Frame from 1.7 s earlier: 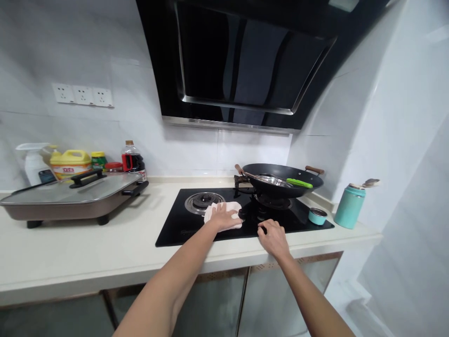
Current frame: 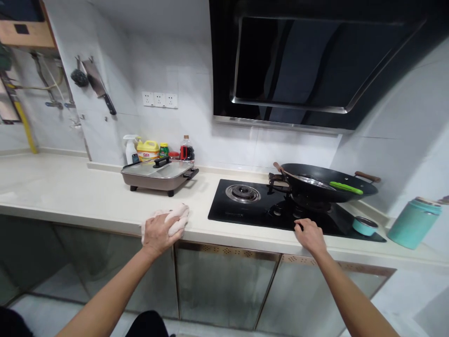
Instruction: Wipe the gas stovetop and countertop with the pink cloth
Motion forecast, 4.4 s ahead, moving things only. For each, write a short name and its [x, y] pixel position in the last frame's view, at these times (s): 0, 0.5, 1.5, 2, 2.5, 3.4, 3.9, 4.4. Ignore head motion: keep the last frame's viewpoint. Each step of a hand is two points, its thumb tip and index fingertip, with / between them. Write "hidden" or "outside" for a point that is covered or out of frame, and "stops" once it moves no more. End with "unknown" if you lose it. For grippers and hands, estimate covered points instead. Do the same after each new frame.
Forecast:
pink cloth: [166, 224] [215, 232] [237, 220] [271, 229] [259, 227] [162, 225] [148, 226] [141, 217]
left hand: [180, 227]/[178, 219] [233, 240]/[230, 228] [251, 225]/[251, 220] [289, 242]/[289, 235] [278, 237]/[274, 228] [176, 218]/[175, 216] [160, 223]/[159, 222] [140, 201]/[131, 195]

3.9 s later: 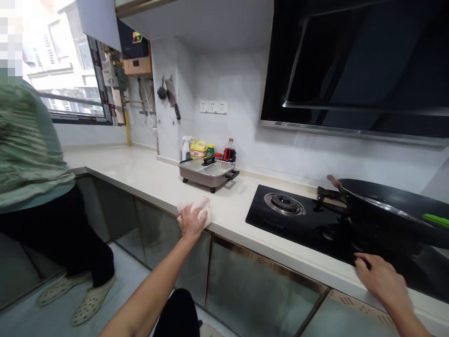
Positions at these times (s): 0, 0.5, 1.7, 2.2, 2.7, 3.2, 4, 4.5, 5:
pink cloth: [194, 213] [190, 203] [230, 231] [195, 212] [261, 239] [281, 248] [285, 216] [309, 213] [328, 223]
left hand: [204, 212]/[203, 211] [191, 190]/[185, 183] [243, 233]/[240, 230] [204, 209]/[200, 203] [279, 248]/[274, 236] [281, 239]/[286, 234] [244, 214]/[243, 211] stops
right hand: [357, 260]/[354, 257] [354, 261]/[352, 258] [356, 260]/[353, 257] [357, 258]/[352, 255] [347, 246]/[337, 242] [273, 261]/[279, 232] [287, 213]/[290, 209] [311, 211]/[311, 208] [336, 225]/[333, 215]

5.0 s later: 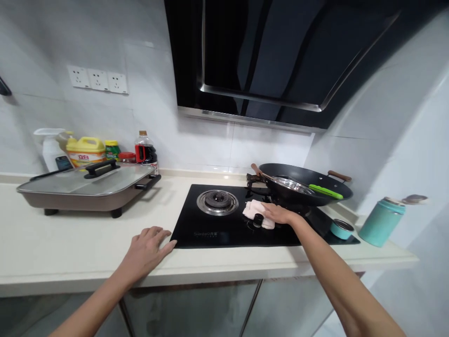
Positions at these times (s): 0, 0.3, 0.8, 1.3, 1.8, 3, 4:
pink cloth: [257, 213] [257, 214] [254, 206] [265, 209] [240, 210] [281, 234] [205, 241]
right hand: [263, 214]/[260, 204] [269, 226]/[261, 206] [266, 213]/[257, 202] [265, 212]/[270, 204] [241, 214]/[242, 204] [286, 238]/[287, 229] [200, 248]/[210, 227]

